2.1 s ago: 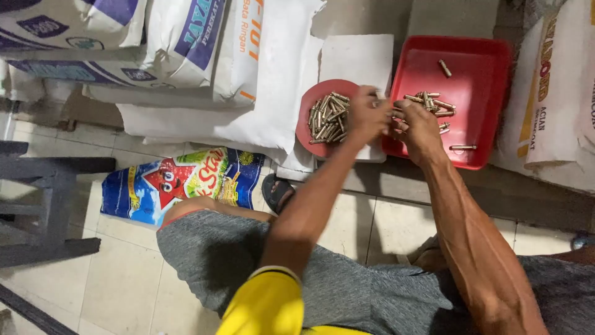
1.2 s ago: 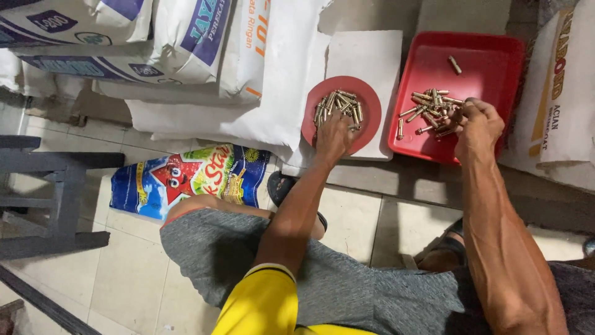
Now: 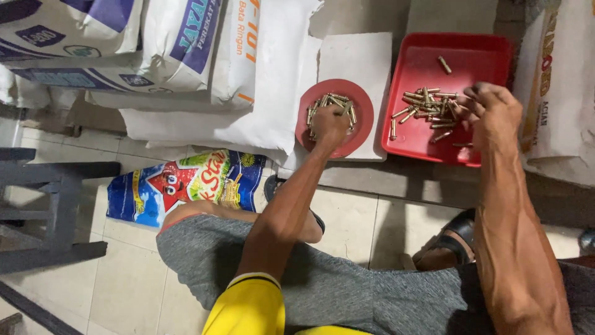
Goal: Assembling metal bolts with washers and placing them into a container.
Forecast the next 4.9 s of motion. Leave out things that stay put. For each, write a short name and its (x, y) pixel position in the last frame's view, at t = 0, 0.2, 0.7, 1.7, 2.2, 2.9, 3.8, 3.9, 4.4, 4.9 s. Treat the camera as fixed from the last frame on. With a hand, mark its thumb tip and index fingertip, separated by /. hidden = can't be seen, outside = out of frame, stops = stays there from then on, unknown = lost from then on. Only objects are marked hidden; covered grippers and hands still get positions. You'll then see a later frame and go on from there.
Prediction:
handful of metal bolts: hidden hidden hidden hidden (341, 119) (336, 120) (339, 115) (345, 113) (439, 99) (461, 105)
left hand: (347, 116)/(351, 118) (407, 110)/(403, 104) (372, 99)/(374, 93) (331, 126)/(330, 114) (338, 125)/(325, 105) (330, 119)/(331, 113) (316, 91)/(323, 93) (316, 106)/(318, 112) (349, 139)/(334, 118) (345, 139)/(333, 114)
right hand: (477, 89)/(480, 87) (429, 97)/(416, 97) (459, 96)/(467, 87) (442, 95)/(435, 88) (346, 131)/(351, 103) (339, 140)/(341, 115) (334, 120)/(328, 109) (343, 113)/(341, 106) (433, 104)/(437, 93) (465, 110)/(459, 98)

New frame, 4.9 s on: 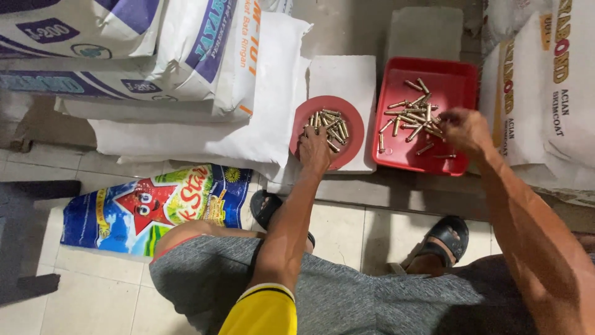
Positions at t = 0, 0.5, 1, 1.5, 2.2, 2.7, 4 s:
handful of metal bolts: hidden hidden (319, 133) (399, 131) (416, 142) (426, 139) (431, 127)
left hand: (334, 154)/(322, 131) (317, 146)/(316, 134) (319, 130)/(318, 129) (401, 132)/(399, 128) (399, 115)/(407, 128) (401, 113)/(402, 123) (323, 152)/(318, 143)
right hand: (443, 127)/(436, 117) (427, 146)/(426, 141) (444, 123)/(444, 117) (402, 113)/(392, 121) (430, 123)/(421, 127) (438, 119)/(436, 126) (436, 131)/(437, 117)

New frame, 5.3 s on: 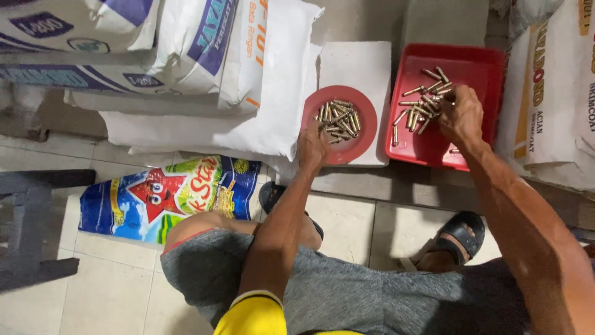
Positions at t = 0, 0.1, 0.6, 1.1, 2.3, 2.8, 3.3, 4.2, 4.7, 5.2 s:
handful of metal bolts: hidden hidden hidden hidden hidden (344, 125) (340, 127) (411, 110) (439, 113) (454, 109)
left hand: (323, 131)/(325, 130) (325, 129)/(326, 132) (338, 141)/(334, 129) (331, 134)/(330, 133) (333, 140)/(337, 128) (335, 142)/(344, 136) (329, 137)/(333, 131) (401, 99)/(407, 96) (332, 130)/(328, 108) (334, 131)/(332, 117)
right hand: (444, 104)/(449, 97) (449, 107)/(449, 93) (407, 140)/(402, 134) (361, 131)/(362, 141) (401, 138)/(400, 133) (359, 143)/(353, 134) (356, 138)/(347, 133) (420, 91)/(407, 97) (470, 96)/(442, 97) (476, 85)/(473, 88)

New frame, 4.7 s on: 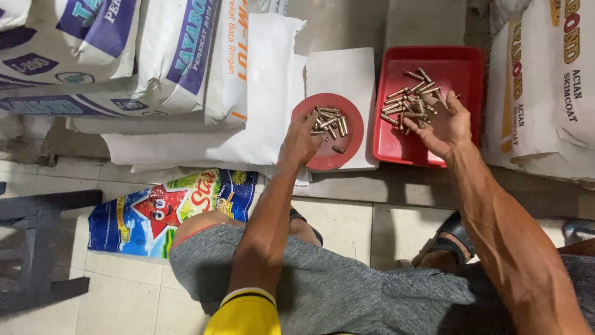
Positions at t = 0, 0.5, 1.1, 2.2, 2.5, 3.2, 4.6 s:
handful of metal bolts: (423, 112) (439, 106) hidden hidden hidden hidden hidden
handful of metal bolts: hidden hidden (317, 126) (305, 126) (304, 125) (411, 110) hidden
left hand: (320, 135)/(315, 114) (325, 136)/(321, 123) (311, 134)/(310, 126) (315, 129)/(310, 123) (317, 122)/(310, 121) (396, 101)/(396, 99) (336, 119)/(335, 108)
right hand: (451, 93)/(425, 96) (456, 82)/(455, 85) (342, 135)/(316, 111) (335, 105)/(332, 101) (417, 95)/(416, 94) (421, 95)/(411, 93) (315, 128)/(319, 122)

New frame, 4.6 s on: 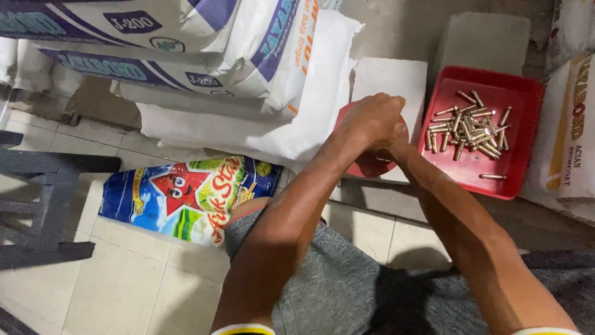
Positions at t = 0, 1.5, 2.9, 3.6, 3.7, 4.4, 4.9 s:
left hand: (398, 128)/(395, 117) (422, 116)/(417, 103) (414, 128)/(413, 115) (416, 124)/(403, 122) (414, 127)/(402, 124) (400, 125)/(392, 119) (391, 124)/(386, 128)
right hand: (359, 133)/(363, 127) (399, 137)/(408, 125) (459, 111)/(462, 107) (490, 125)/(492, 115) (491, 127)/(490, 114) (387, 147)/(391, 130) (402, 129)/(405, 110)

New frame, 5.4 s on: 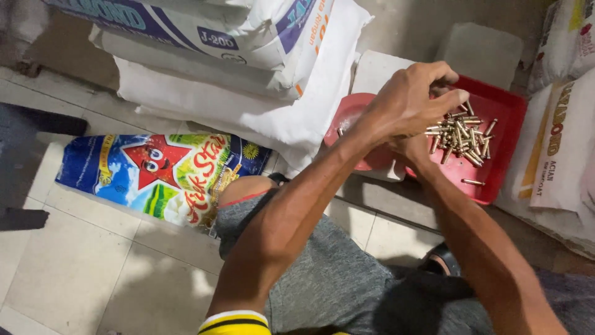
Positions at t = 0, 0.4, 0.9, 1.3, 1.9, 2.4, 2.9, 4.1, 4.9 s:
handful of metal bolts: hidden hidden hidden (403, 126) (488, 143) (476, 160) hidden hidden hidden
metal anchor bolt: hidden hidden hidden (375, 146) (375, 146) (375, 146) (375, 146) (375, 146) (428, 151)
left hand: (462, 94)/(452, 94) (456, 88)/(451, 90) (436, 100)/(431, 90) (375, 108)/(365, 105) (356, 137)/(350, 133) (355, 133)/(351, 135) (438, 160)/(433, 159) (443, 161)/(442, 154) (442, 165)/(440, 161)
right hand: (420, 141)/(401, 132) (406, 114)/(395, 112) (391, 119)/(392, 110) (402, 123)/(402, 114) (486, 144)/(490, 132) (470, 159)/(471, 151) (486, 170)/(491, 167) (460, 157)/(468, 148) (452, 162)/(456, 155)

